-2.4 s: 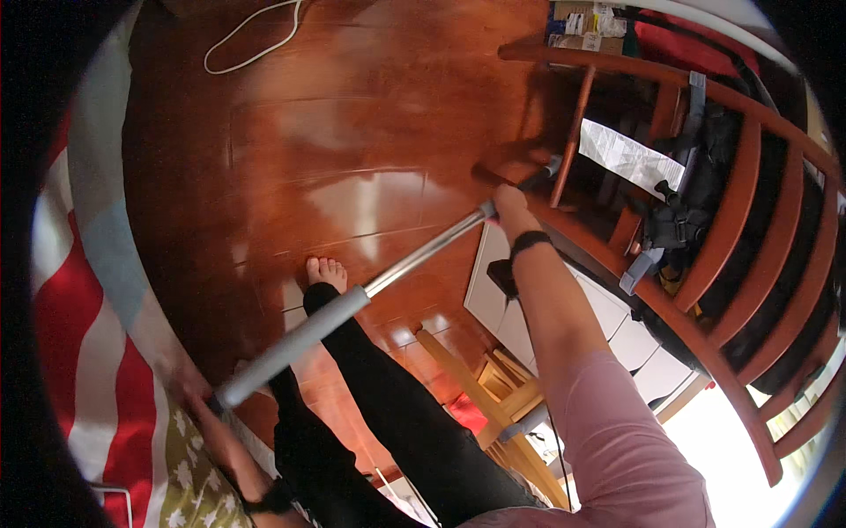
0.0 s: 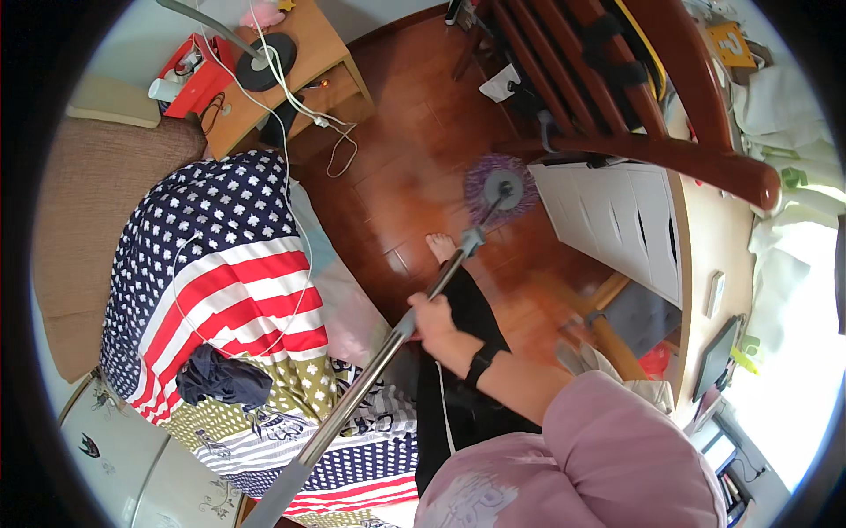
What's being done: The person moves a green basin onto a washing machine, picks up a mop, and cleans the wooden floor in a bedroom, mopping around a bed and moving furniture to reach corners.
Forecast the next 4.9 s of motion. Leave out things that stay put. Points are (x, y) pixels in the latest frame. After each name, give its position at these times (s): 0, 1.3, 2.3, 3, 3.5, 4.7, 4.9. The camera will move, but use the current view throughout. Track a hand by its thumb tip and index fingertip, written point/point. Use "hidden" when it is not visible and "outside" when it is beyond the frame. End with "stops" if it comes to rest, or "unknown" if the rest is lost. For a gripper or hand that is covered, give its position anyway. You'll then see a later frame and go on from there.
purple spin mop with metal handle: (410, 323) (409, 306) (382, 188) (386, 286) (362, 350) (511, 387) (475, 424)
left hand: outside outside (146, 302)/(154, 310) outside outside outside outside
right hand: (408, 291)/(417, 298) (388, 331)/(404, 328) (416, 165)/(422, 173) (366, 313)/(382, 306) (373, 367)/(376, 355) (484, 340)/(489, 337) (451, 404)/(456, 401)

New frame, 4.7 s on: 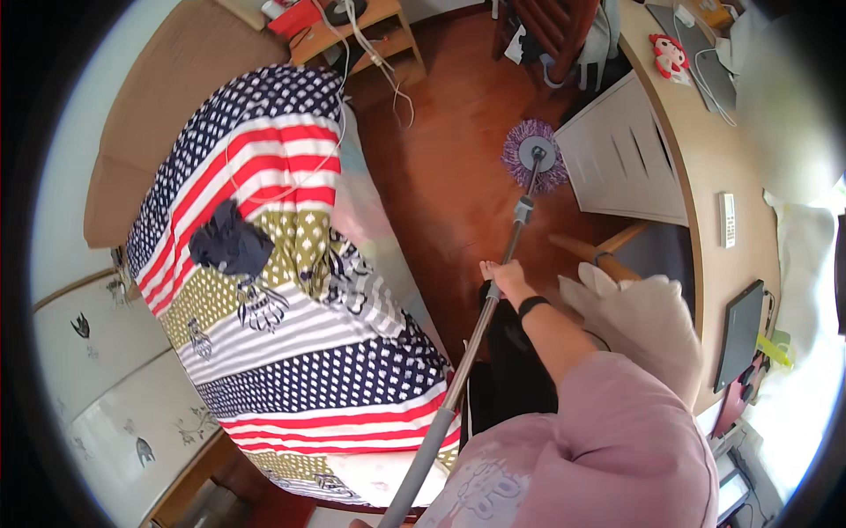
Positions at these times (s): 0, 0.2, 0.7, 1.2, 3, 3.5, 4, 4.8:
purple spin mop with metal handle: (500, 280) (455, 328) (451, 392) (456, 397) hidden hidden (455, 454) (490, 426)
striped patterned bed sheet: (278, 297) (278, 297) (278, 297) (278, 297) (295, 311) (318, 322) stops
right hand: (488, 261)/(495, 264) (442, 327)/(448, 328) (446, 348)/(449, 348) (444, 358)/(449, 361) (362, 282)/(373, 266) (464, 291)/(474, 285) (445, 467)/(446, 473) (485, 437)/(490, 433)

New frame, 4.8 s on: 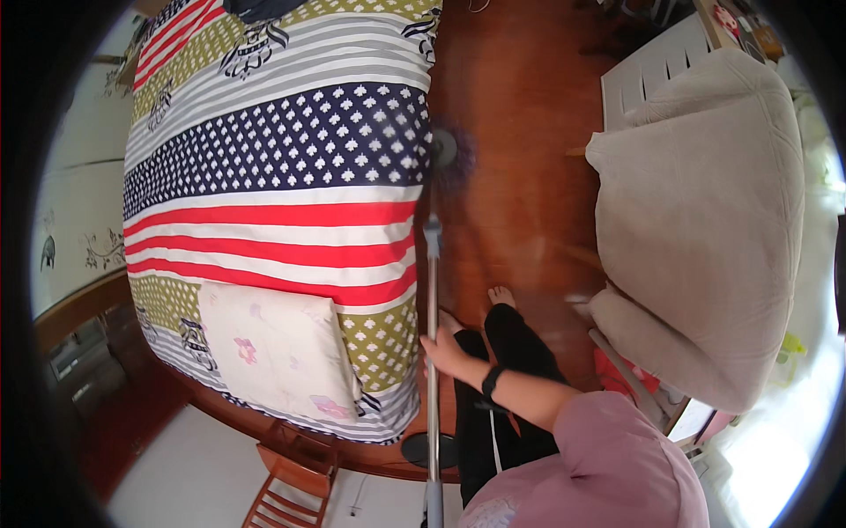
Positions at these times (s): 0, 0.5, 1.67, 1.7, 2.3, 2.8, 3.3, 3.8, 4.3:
purple spin mop with metal handle: (432, 314) (461, 205) (477, 451) (478, 454) (533, 384) (484, 402) (514, 389) (462, 331) (468, 294)
left hand: outside (489, 338)/(495, 363) outside outside outside outside (403, 524)/outside (291, 494)/(274, 493) (318, 384)/(307, 384)
right hand: (416, 338)/(424, 338) (474, 262)/(488, 234) (488, 476)/(490, 464) (488, 478)/(491, 466) (509, 338)/(515, 339) (454, 391)/(472, 370) (535, 293)/(541, 291) (432, 320)/(458, 315) (525, 260)/(522, 254)

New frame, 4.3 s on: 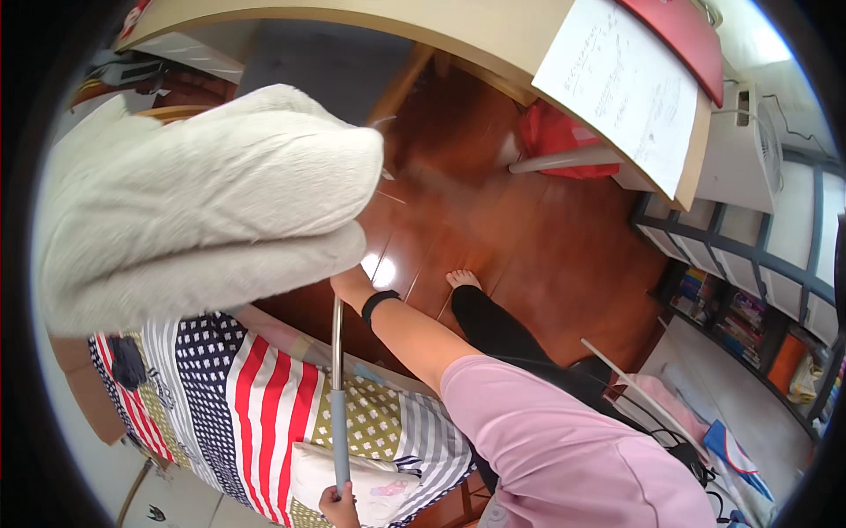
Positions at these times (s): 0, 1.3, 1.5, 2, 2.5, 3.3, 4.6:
purple spin mop with metal handle: (337, 337) (446, 344) (450, 320) (472, 226) (466, 264) (505, 371) (491, 476)
left hand: (345, 488)/(345, 493) outside (495, 515)/(494, 515) (508, 375)/(510, 376) (515, 454)/(517, 459) outside outside
right hand: (332, 261)/(337, 255) (438, 342)/(450, 307) (432, 278)/(440, 246) (454, 178)/(459, 141) (463, 270)/(467, 229) (473, 330)/(488, 296) (447, 466)/(477, 437)

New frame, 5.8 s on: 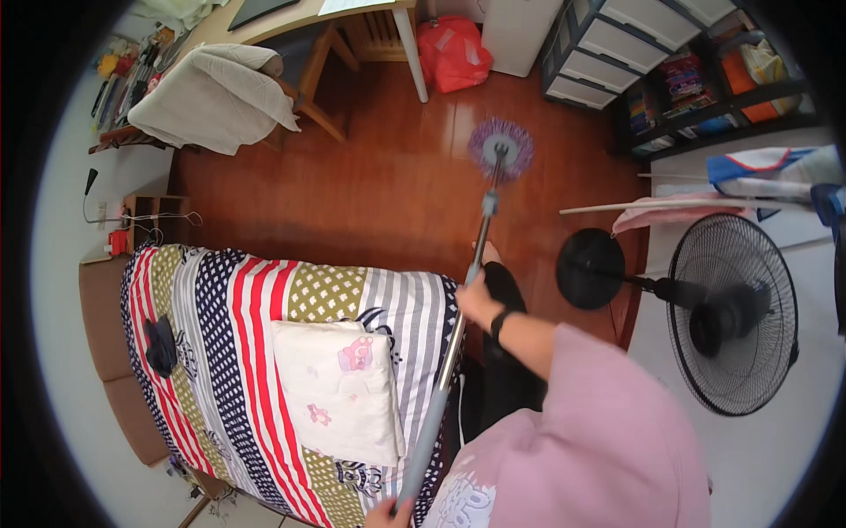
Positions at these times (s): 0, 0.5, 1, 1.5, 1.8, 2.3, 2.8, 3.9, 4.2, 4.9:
purple spin mop with metal handle: (472, 277) (471, 338) (512, 252) (506, 315) (553, 237) (593, 237) (561, 242) (589, 236) (610, 236) (533, 279)
left hand: (403, 510)/(401, 512) outside (488, 453)/(480, 453) (443, 501)/(433, 510) (483, 398)/(470, 417) (549, 402)/(542, 420) (509, 423)/(502, 440) (550, 404)/(545, 418) (568, 366)/(555, 387) (436, 471)/(421, 473)
right hand: (446, 291)/(462, 269) (453, 365)/(475, 343) (500, 260)/(513, 242) (486, 343)/(505, 326) (545, 226)/(555, 222) (583, 240)/(595, 238) (552, 253)/(565, 249) (583, 249)/(594, 246) (605, 229)/(610, 228) (516, 293)/(530, 281)

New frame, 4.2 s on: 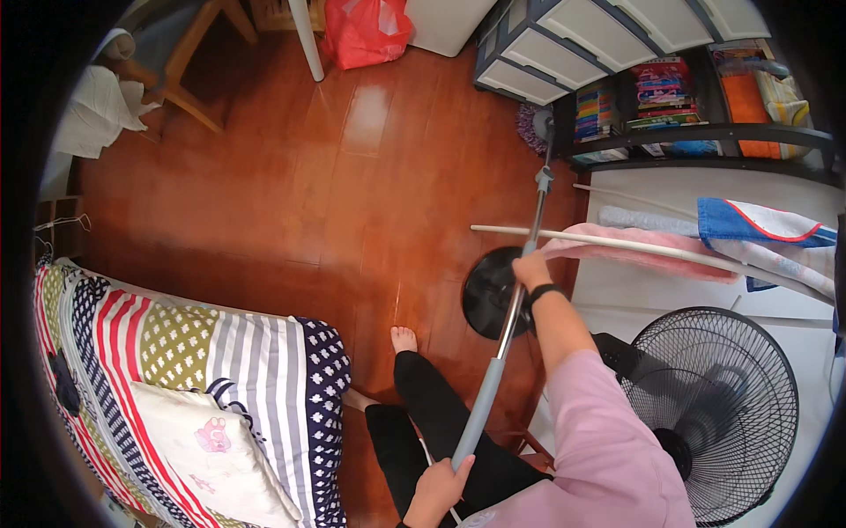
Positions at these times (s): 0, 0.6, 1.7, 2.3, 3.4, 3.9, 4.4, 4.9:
purple spin mop with metal handle: (524, 277) (417, 340) (320, 343) (373, 403) (401, 474) outside outside outside
black pedestal fan: (648, 376) (648, 376) (648, 376) (648, 376) (648, 376) (648, 376) (648, 376) (631, 371)
left hand: (467, 455)/(452, 473) outside unknown
right hand: (515, 259)/(522, 257) (396, 353)/(414, 336) (297, 352)/(318, 350) (360, 383)/(368, 377) (382, 446)/(385, 444) outside (638, 402)/(640, 393) (620, 373)/(629, 337)

